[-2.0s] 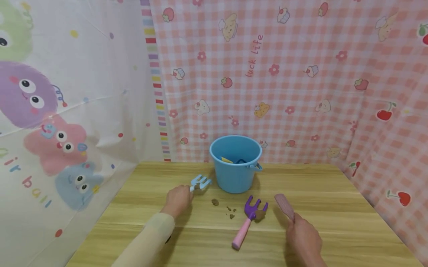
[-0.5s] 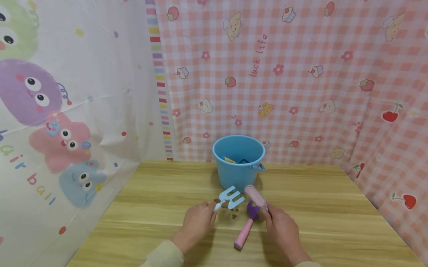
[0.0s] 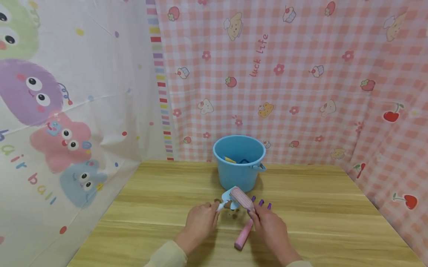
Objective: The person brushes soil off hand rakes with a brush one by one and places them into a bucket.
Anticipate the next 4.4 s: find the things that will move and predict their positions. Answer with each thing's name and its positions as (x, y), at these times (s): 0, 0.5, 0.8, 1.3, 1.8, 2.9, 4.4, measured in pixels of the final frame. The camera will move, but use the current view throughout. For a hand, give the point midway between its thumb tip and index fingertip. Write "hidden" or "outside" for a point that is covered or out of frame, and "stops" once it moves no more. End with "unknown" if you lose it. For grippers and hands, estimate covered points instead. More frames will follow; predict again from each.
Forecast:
pink brush: (244, 201) (237, 204) (239, 203) (234, 203) (244, 202) stops

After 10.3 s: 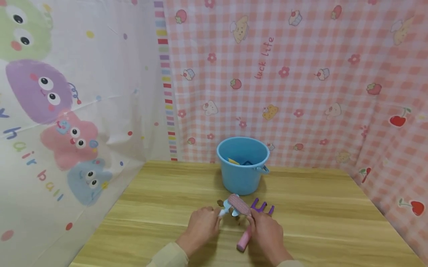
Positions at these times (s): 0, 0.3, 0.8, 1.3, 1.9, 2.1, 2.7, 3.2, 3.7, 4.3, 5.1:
pink brush: (241, 207) (242, 207) (246, 204) (248, 194) (246, 207) (246, 207) (244, 203) (250, 207) (243, 210) (240, 209) (244, 208)
right hand: (246, 213) (246, 210) (250, 206) (251, 201) (251, 209) (251, 209) (248, 209) (254, 209) (248, 213) (246, 213) (249, 210)

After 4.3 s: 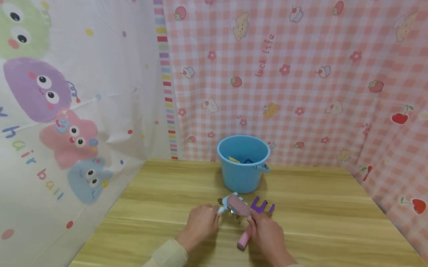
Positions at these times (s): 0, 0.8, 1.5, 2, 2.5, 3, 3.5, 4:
light blue hand rake: (223, 208) (225, 209) (223, 208) (224, 209) (221, 205) (220, 206) (218, 204) (216, 201)
pink brush: (241, 208) (245, 206) (251, 203) (248, 201) (255, 202) (250, 203) (255, 199) (256, 203)
left hand: (216, 212) (218, 212) (216, 212) (216, 213) (214, 208) (213, 209) (212, 207) (210, 205)
right hand: (246, 211) (250, 209) (253, 206) (251, 204) (258, 206) (253, 206) (258, 203) (258, 207)

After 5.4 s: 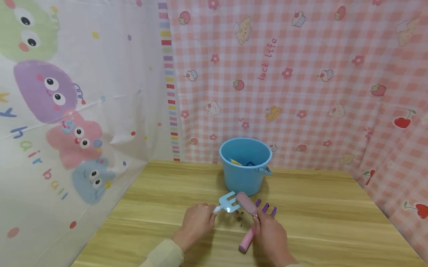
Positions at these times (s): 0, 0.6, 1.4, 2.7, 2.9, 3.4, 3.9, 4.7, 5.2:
pink brush: (248, 205) (247, 202) (247, 200) (245, 207) (238, 207) (237, 209) (240, 206) (236, 209) (245, 208)
right hand: (252, 209) (252, 207) (251, 205) (249, 211) (244, 211) (243, 212) (246, 210) (242, 212) (248, 211)

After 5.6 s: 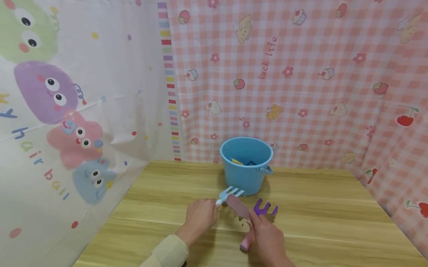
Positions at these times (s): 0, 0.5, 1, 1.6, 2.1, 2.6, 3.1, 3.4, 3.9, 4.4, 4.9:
pink brush: (240, 208) (241, 203) (244, 206) (244, 205) (244, 207) (240, 206) (246, 203) (244, 206) (248, 202) stops
right hand: (246, 212) (246, 208) (248, 210) (248, 209) (249, 210) (245, 209) (250, 207) (249, 210) (254, 207) stops

